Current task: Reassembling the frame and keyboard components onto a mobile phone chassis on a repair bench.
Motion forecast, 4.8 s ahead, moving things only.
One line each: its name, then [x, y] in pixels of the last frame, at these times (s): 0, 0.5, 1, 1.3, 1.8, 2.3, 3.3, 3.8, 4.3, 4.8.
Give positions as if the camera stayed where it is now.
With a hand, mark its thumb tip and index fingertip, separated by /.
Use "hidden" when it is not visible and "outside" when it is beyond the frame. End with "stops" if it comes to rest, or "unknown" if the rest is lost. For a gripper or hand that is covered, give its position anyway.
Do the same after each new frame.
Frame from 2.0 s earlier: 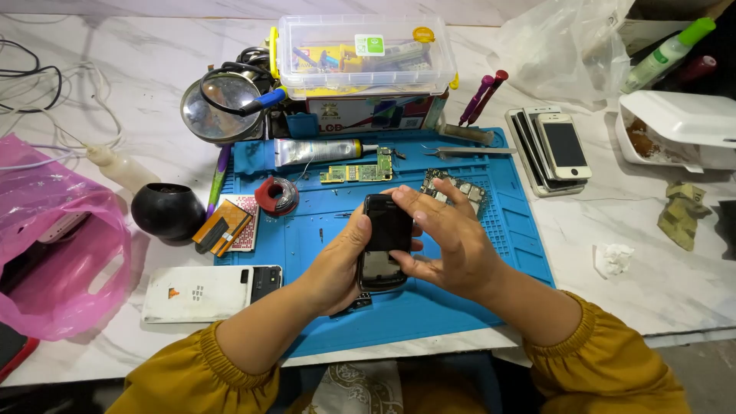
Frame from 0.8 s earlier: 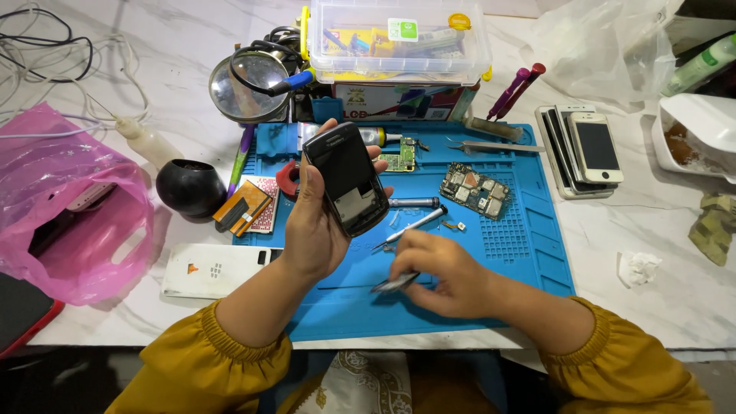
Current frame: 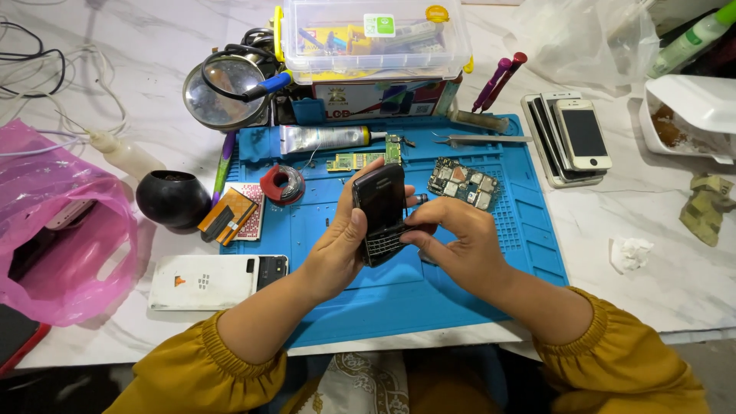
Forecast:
black BlackBerry phone body: [381, 213] [385, 217] [381, 214] [383, 217] [385, 218] [388, 220] [391, 223] stops
black QWERTY keypad: [385, 243] [390, 245] [401, 236] [394, 242] [388, 248] [388, 252] [393, 247] stops
left hand: [359, 210]/[381, 163] [363, 212]/[386, 167] [353, 203]/[382, 161] [358, 207]/[386, 164] [364, 206]/[390, 166] [368, 210]/[393, 171] [374, 220]/[396, 174] [373, 220]/[393, 175] [368, 217]/[394, 173] [372, 223]/[393, 173]
right hand: [404, 231]/[404, 221] [404, 226]/[404, 221] [420, 214]/[425, 215] [405, 222]/[412, 224] [403, 233]/[388, 235] [390, 258]/[383, 237] [389, 252]/[395, 232] [389, 252]/[395, 227] [389, 255]/[394, 221] [391, 255]/[395, 216]

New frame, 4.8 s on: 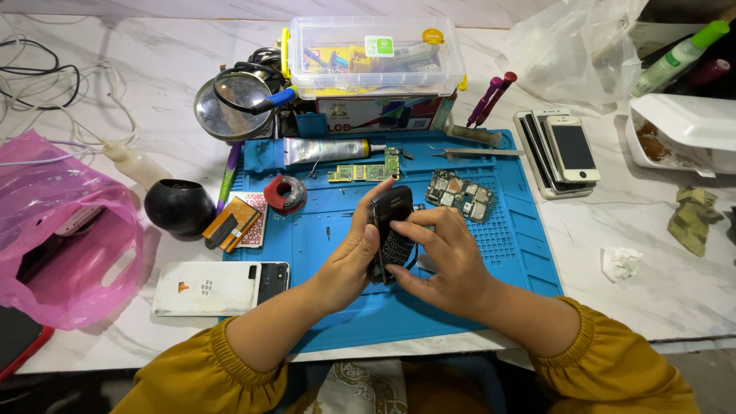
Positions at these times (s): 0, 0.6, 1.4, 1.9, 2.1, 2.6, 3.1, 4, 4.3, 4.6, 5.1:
black BlackBerry phone body: [391, 232] [396, 237] [397, 241] [399, 243] [400, 245] [399, 244] [394, 239] [395, 242] stops
black QWERTY keypad: [398, 248] [401, 253] [406, 255] [398, 267] [394, 273] [389, 274] stops
left hand: [372, 228]/[393, 182] [374, 230]/[397, 189] [374, 223]/[404, 193] [380, 229]/[408, 196] [382, 228]/[413, 194] [375, 225]/[405, 190] [374, 222]/[400, 188] [373, 222]/[405, 188] [376, 236]/[407, 194] [379, 241]/[411, 199] [375, 235]/[408, 197]
right hand: [390, 260]/[394, 222] [397, 254]/[402, 235] [423, 238]/[420, 233] [395, 257]/[392, 258] [390, 265]/[390, 267] [395, 258]/[389, 267] [391, 255]/[395, 254] [394, 250]/[395, 257] [398, 259]/[394, 270] [399, 252]/[392, 269] [402, 250]/[391, 265]

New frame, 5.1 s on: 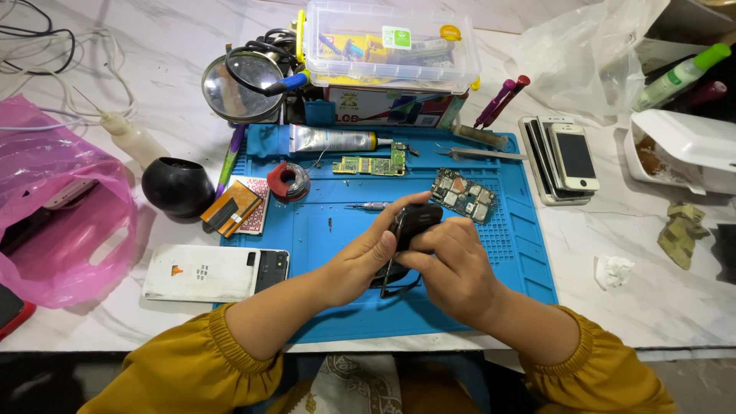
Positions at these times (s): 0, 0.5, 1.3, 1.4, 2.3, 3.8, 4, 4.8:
black BlackBerry phone body: [409, 239] [407, 238] [405, 235] [405, 236] [390, 225] [397, 227] [399, 228] [385, 222]
black QWERTY keypad: [394, 266] [394, 265] [394, 267] [394, 268] [386, 256] [393, 259] [394, 260] [385, 250]
left hand: [386, 228]/[420, 192] [385, 228]/[417, 190] [385, 224]/[416, 188] [383, 223]/[415, 186] [356, 197]/[394, 165] [369, 206]/[402, 171] [369, 204]/[402, 171] [369, 206]/[381, 164]
right hand: [412, 245]/[400, 260] [405, 246]/[398, 262] [409, 244]/[395, 260] [410, 243]/[394, 260] [385, 283]/[386, 263] [390, 263]/[382, 253] [389, 264]/[387, 256] [386, 268]/[369, 253]

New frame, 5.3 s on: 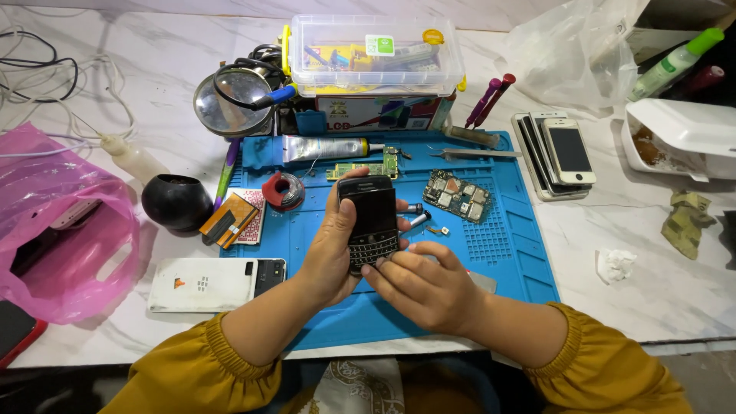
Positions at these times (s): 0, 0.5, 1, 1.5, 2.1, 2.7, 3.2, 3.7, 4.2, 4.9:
black BlackBerry phone body: [369, 224] [368, 225] [370, 234] [370, 233] [387, 241] [396, 246] [395, 245] [391, 248] [389, 248] [395, 247]
black QWERTY keypad: [374, 251] [375, 254] [373, 263] [376, 266] [386, 271] [390, 275] [389, 271] [384, 277] [383, 281] [390, 277]
left hand: [346, 199]/[367, 171] [343, 203]/[373, 182] [341, 202]/[386, 202] [357, 207]/[381, 196] [356, 214]/[407, 203] [374, 228]/[414, 212] [375, 227]/[413, 206] [374, 222]/[414, 212] [362, 212]/[421, 219] [384, 225]/[423, 211]
right hand: [368, 264]/[371, 273] [385, 270]/[391, 274] [382, 272]/[386, 284] [385, 261]/[407, 276] [399, 244]/[403, 215] [412, 240]/[422, 229] [419, 229]/[426, 230] [414, 234]/[425, 226] [395, 251]/[411, 206] [394, 245]/[407, 200]

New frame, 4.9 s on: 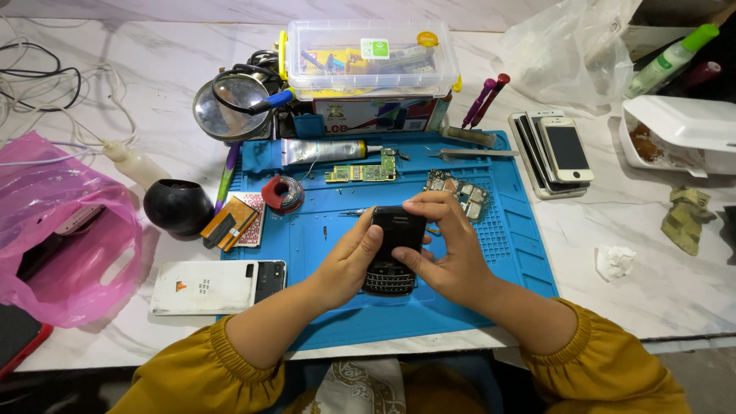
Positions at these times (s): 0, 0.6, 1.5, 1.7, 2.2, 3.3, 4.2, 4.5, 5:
black BlackBerry phone body: [393, 250] [365, 220] [373, 230] [369, 228] [369, 224] [367, 224] [371, 229] [370, 231] [399, 197]
black QWERTY keypad: [389, 279] [375, 246] [378, 258] [375, 256] [374, 252] [374, 254] [377, 257] [377, 260] [400, 224]
left hand: [381, 228]/[420, 213] [329, 193]/[356, 188] [346, 204]/[376, 202] [340, 202]/[371, 198] [338, 200]/[367, 193] [343, 198]/[364, 189] [344, 206]/[369, 192] [345, 206]/[370, 193] [368, 210]/[384, 194]
right hand: [392, 248]/[404, 203] [383, 272]/[394, 217] [383, 274]/[381, 250] [380, 274]/[378, 246] [379, 270]/[373, 238] [383, 273]/[388, 238] [393, 258]/[383, 269] [393, 261]/[382, 276] [414, 227]/[406, 244]

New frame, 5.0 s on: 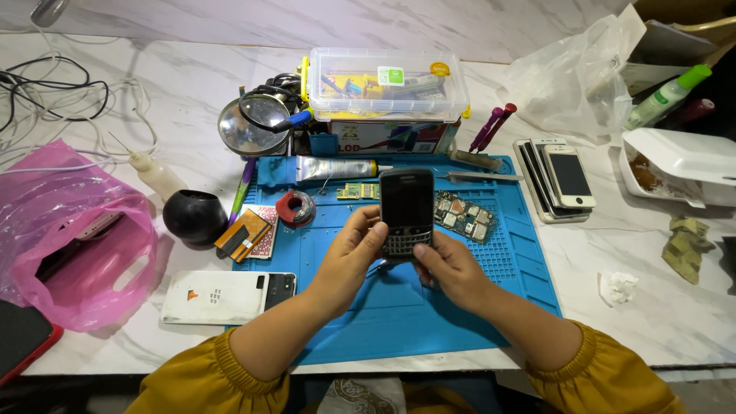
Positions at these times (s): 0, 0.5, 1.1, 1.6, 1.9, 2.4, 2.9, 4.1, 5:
black BlackBerry phone body: [407, 215] [414, 209] [401, 219] [401, 221] [404, 225] [418, 231] [414, 269] [409, 256] [410, 260]
black QWERTY keypad: [407, 241] [413, 235] [405, 244] [408, 248] [412, 250] [446, 229] [407, 251] [405, 243] [409, 250]
left hand: [377, 227]/[392, 212] [393, 239]/[404, 230] [404, 242]/[408, 242] [399, 237]/[402, 248] [403, 241]/[404, 245] [421, 286]/[417, 248] [422, 272]/[426, 253] [417, 268]/[421, 251] [421, 271]/[422, 260]
right hand: [420, 245]/[411, 261] [427, 240]/[416, 252] [414, 245]/[405, 258] [407, 258]/[410, 281] [409, 256]/[410, 274] [456, 218]/[446, 221] [413, 254]/[420, 225] [421, 245]/[423, 235] [431, 247]/[424, 240]

